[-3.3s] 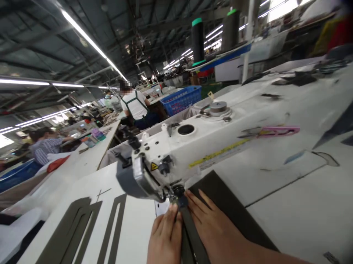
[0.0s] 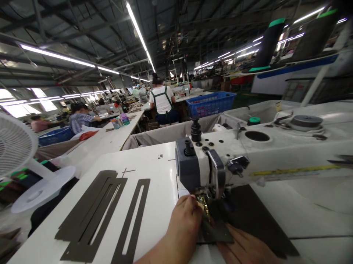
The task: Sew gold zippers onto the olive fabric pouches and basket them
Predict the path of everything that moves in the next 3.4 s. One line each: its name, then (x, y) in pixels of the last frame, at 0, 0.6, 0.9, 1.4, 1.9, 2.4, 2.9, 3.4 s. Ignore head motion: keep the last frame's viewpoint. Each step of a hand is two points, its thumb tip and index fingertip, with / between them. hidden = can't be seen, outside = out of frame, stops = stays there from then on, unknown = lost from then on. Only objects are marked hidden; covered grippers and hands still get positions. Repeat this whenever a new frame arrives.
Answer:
olive fabric pouch panel with gold zipper: (234, 216) (228, 215) (226, 213) (226, 211) (231, 211) (225, 203) (221, 198) (221, 197)
left hand: (205, 211)/(206, 213) (197, 229)/(206, 216) (206, 222)/(209, 221) (202, 230)/(211, 220) (210, 234)/(213, 232) (204, 213)/(207, 209) (202, 205)/(203, 210) (202, 206)/(202, 211)
right hand: (227, 247)/(211, 241) (214, 207)/(208, 212) (215, 199)/(213, 208) (216, 194)/(215, 200) (230, 233)/(211, 223) (222, 211)/(207, 210) (217, 204)/(207, 205) (216, 201)/(209, 204)

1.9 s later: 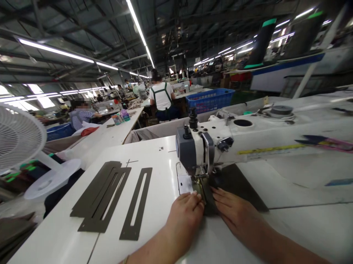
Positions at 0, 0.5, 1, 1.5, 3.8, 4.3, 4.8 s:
olive fabric pouch panel with gold zipper: (222, 188) (217, 182) (214, 180) (214, 179) (228, 188) (232, 199) (236, 211)
left hand: (204, 206)/(206, 205) (199, 191)/(202, 189) (198, 186)/(199, 190) (198, 187)/(198, 192) (193, 194)/(201, 205) unknown
right hand: (220, 204)/(205, 199) (214, 188)/(202, 189) (211, 185)/(202, 186) (210, 182)/(204, 186) unknown

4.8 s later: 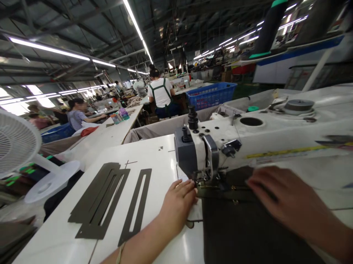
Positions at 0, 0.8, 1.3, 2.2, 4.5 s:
olive fabric pouch panel with gold zipper: (243, 220) (239, 214) (247, 220) (235, 212) (219, 233)
left hand: (197, 197)/(200, 192) (199, 195)/(202, 192) (199, 194)/(204, 194) (199, 188)/(200, 194) (209, 200)/(207, 200)
right hand: (248, 193)/(241, 193) (210, 205)/(205, 203) (212, 195)/(203, 188) (213, 188)/(202, 188) (235, 258)/(217, 247)

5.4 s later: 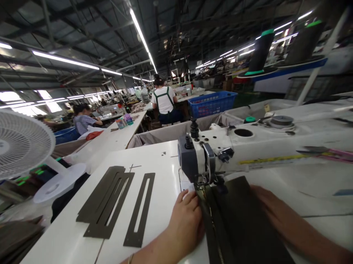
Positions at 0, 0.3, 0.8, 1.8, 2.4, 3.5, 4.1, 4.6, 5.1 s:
olive fabric pouch panel with gold zipper: (234, 224) (237, 222) (231, 216) (236, 226) (232, 219) (223, 205) (222, 204) (224, 202) (229, 200)
left hand: (203, 219)/(208, 209) (203, 221)/(207, 211) (197, 212)/(204, 197) (203, 203)/(208, 199) (205, 215)/(210, 213) (202, 203)/(206, 200) (202, 207)/(206, 204) (201, 205)/(205, 203) (205, 213)/(210, 210)

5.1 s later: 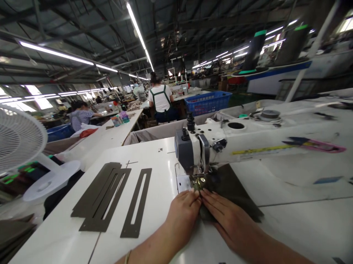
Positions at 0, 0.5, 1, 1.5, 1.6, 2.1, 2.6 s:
olive fabric pouch panel with gold zipper: (222, 191) (218, 186) (219, 185) (217, 179) (216, 179) (210, 181) (210, 180)
left hand: (200, 203)/(204, 201) (194, 202)/(201, 191) (199, 203)/(202, 199) (196, 195)/(201, 193) (195, 193)/(200, 193) (193, 190)/(196, 191) (193, 188)/(196, 188)
right hand: (217, 215)/(199, 199) (209, 198)/(198, 192) (217, 205)/(202, 199) (214, 190)/(198, 186) (212, 186)/(197, 184) (205, 184)/(196, 184) (203, 182)/(197, 184)

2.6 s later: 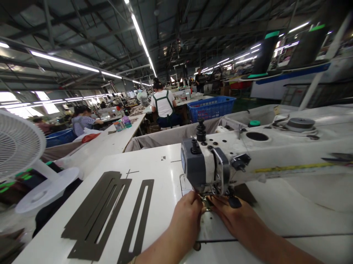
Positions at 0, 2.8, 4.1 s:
olive fabric pouch panel with gold zipper: (223, 198) (250, 238) (250, 230)
left hand: (203, 207)/(207, 207) (206, 218)/(210, 213) (203, 204)/(207, 208)
right hand: (215, 202)/(208, 202) (237, 196)/(236, 197) (221, 204)/(208, 204)

